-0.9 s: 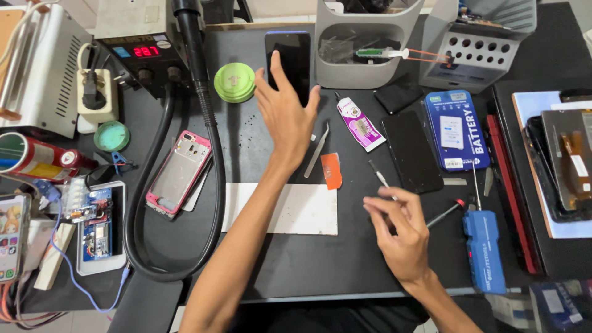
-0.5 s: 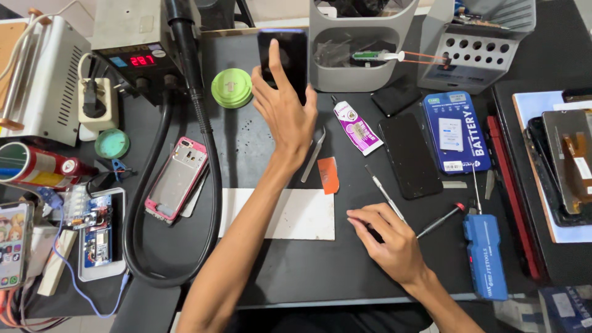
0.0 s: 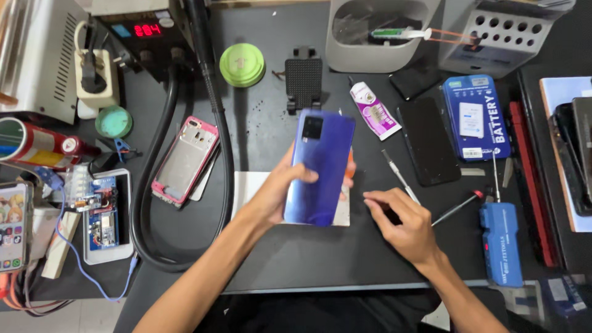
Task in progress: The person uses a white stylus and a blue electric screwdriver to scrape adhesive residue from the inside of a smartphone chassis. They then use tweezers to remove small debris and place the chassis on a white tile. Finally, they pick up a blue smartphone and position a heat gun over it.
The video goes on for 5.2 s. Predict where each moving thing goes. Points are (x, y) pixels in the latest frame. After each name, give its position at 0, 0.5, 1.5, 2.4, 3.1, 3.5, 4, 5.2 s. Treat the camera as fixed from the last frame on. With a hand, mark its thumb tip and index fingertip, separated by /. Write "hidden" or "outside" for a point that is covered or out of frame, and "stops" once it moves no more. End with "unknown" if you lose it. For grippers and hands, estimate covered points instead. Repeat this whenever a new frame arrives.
blue smartphone: (319, 168) (320, 215) (334, 192) (309, 195) stops
black heat gun with hose: (201, 32) (201, 32) (201, 32) (201, 32) (178, 24) (203, 14) (252, 72) (294, 132)
left hand: (313, 176)/(333, 138) (310, 224)/(330, 187) (239, 162)/(222, 123) (216, 131)/(204, 104) (177, 147)/(180, 128) (260, 272)/(259, 231) outside/(291, 291) (322, 132)/(312, 107)
right hand: (369, 203)/(369, 194) (370, 200)/(370, 191) (341, 232)/(345, 177) (300, 235)/(295, 188) (212, 66)/(176, 52) (207, 12)/outside (278, 56)/(227, 44) (396, 160)/(408, 142)

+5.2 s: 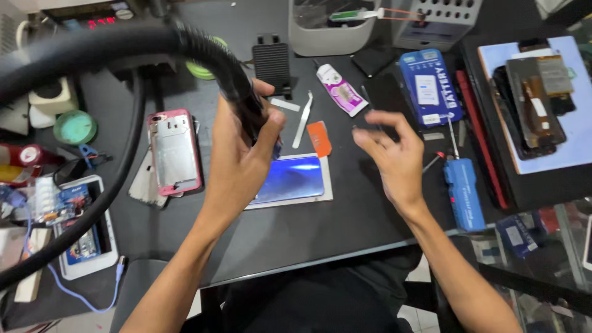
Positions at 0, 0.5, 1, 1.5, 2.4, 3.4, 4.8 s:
black heat gun with hose: (253, 116) (298, 123) (295, 128) (257, 124) (208, 143) (239, 132) (308, 176)
orange plastic pry card: (319, 139) (323, 150) (335, 125) stops
left hand: (282, 113)/(268, 90) (319, 128)/(311, 114) (315, 131)/(311, 122) (281, 116)/(271, 121) (237, 133)/(214, 160) (264, 122)/(248, 150) (342, 165)/(319, 188)
right hand: (359, 137)/(368, 117) (342, 167)/(330, 150) (343, 154)/(338, 134) (345, 155)/(340, 138) (341, 155)/(337, 140) (339, 156)/(334, 143) (355, 148)/(344, 140)

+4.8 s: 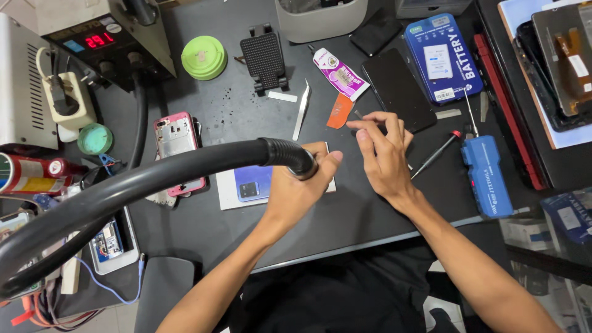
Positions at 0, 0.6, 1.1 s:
black heat gun with hose: (305, 166) (297, 120) (283, 123)
left hand: (339, 154)/(315, 179) (333, 105)/(317, 136) (316, 107)/(296, 135)

